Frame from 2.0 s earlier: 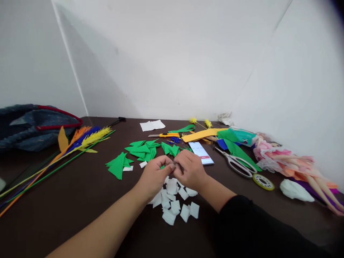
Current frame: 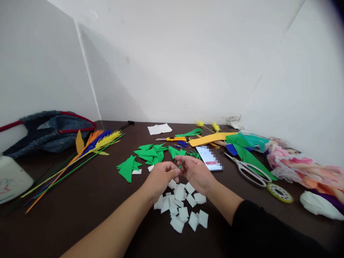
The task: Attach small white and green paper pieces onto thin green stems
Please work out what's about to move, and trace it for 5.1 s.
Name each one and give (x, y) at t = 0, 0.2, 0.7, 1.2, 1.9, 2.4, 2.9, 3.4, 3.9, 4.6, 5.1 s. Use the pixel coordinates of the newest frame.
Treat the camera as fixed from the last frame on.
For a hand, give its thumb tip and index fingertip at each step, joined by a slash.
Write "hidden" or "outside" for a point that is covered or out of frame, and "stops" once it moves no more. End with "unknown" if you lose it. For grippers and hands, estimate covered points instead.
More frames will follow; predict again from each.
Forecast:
thin green stem: (180, 167) (181, 170) (182, 170) (183, 168) (186, 167) (188, 169) (157, 158) (166, 160) (190, 158) hidden hidden
left hand: (180, 170)/(179, 176) (181, 171)/(180, 178) (183, 174)/(178, 178) (183, 174)/(175, 178) (187, 172)/(185, 180) (186, 174)/(182, 182) (157, 158)/(156, 162) (163, 164)/(161, 169) (189, 158)/(186, 162) unknown
right hand: (186, 158)/(179, 160) (182, 162)/(183, 166) (181, 160)/(189, 165) (182, 157)/(189, 164) (185, 157)/(191, 162) (185, 157)/(194, 164) (190, 154)/(188, 160) (160, 217)/(164, 215) (166, 204)/(166, 202) (187, 166)/(185, 168) (188, 166)/(186, 167)

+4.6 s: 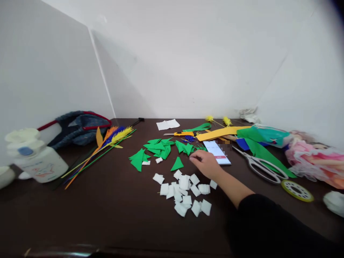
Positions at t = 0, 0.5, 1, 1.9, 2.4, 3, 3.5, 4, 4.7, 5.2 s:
small white paper square: (178, 174) (178, 174) (177, 176) (178, 172) (179, 163) (179, 167) (183, 161) (186, 161) (180, 164) (175, 160)
right hand: (191, 159)/(189, 161) (192, 158)/(190, 160) (178, 176)/(179, 174) (180, 173)/(180, 174) (181, 165)/(181, 166) (184, 166)/(182, 167) (187, 160)/(189, 162) (192, 155)/(192, 150) unknown

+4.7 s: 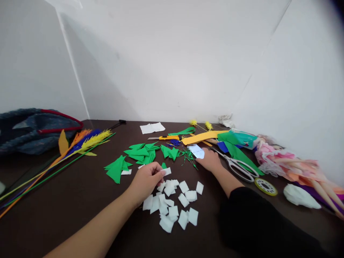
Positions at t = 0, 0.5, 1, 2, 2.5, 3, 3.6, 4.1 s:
small white paper square: (167, 171) (161, 168) (155, 164) (164, 163) (166, 164) (165, 165) (164, 168) (162, 168)
left hand: (166, 171)/(163, 176) (160, 168)/(157, 173) (156, 164)/(156, 169) (165, 163)/(166, 167) (167, 166)/(167, 170) (166, 166)/(168, 171) (163, 170)/(166, 174) (162, 169)/(164, 174)

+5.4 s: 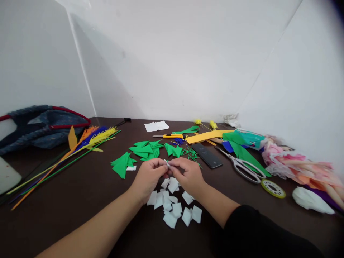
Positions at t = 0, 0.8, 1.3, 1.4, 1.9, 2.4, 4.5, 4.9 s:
small white paper square: (167, 163) (169, 164) (171, 164) (171, 165) (169, 166) (167, 167) (168, 171) (168, 166)
left hand: (169, 166)/(169, 169) (171, 165)/(171, 170) (169, 170)/(171, 173) (167, 170)/(169, 174) (167, 170)/(168, 160) (167, 165)/(166, 166) (169, 163)/(167, 165) (169, 165)/(166, 162)
right hand: (172, 168)/(167, 166) (175, 168)/(171, 168) (173, 167)/(173, 167) (174, 165)/(174, 166) (173, 165)/(174, 165) (167, 170)/(170, 168) (179, 213)/(173, 206) (168, 170)/(165, 166)

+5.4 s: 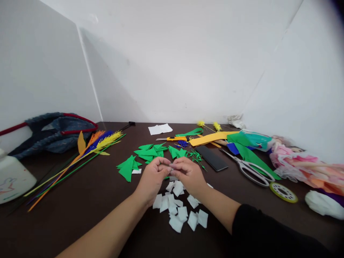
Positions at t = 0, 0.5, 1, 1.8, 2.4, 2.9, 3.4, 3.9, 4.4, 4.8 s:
small white paper square: (171, 168) (180, 160) (182, 160) (181, 162) (181, 167) (178, 171) (178, 169) (178, 171) (179, 169) (180, 166)
green paper triangle: hidden (172, 170) (172, 170) (172, 168) (178, 163) (174, 168) (173, 169) (172, 169) (164, 172) (169, 164)
left hand: (172, 167)/(169, 164) (166, 162)/(165, 163) (170, 175)/(165, 177) (168, 168)/(166, 172) (178, 172)/(176, 175) (173, 162)/(172, 167) (170, 162)/(169, 169) (168, 161)/(166, 168) (166, 157)/(167, 157) (175, 168)/(172, 171)
right hand: (172, 172)/(169, 168) (181, 160)/(184, 166) (183, 159)/(182, 163) (182, 163)/(181, 164) (179, 167)/(182, 167) (177, 171)/(180, 173) (177, 169)/(179, 168) (177, 171)/(178, 171) (178, 170)/(180, 170) (179, 166)/(181, 168)

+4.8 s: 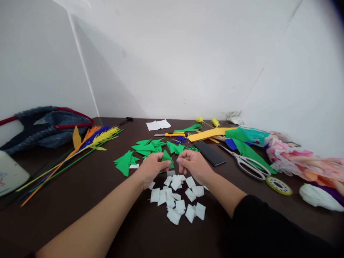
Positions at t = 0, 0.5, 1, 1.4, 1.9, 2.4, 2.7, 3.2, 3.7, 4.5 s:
left hand: (173, 162)/(169, 165) (173, 163)/(172, 167) (174, 163)/(175, 167) (178, 163)/(177, 166) (177, 161)/(177, 163) (178, 162)/(176, 164) (176, 162)/(173, 166) (176, 161)/(176, 166) (177, 161)/(176, 162) (173, 161)/(174, 162)

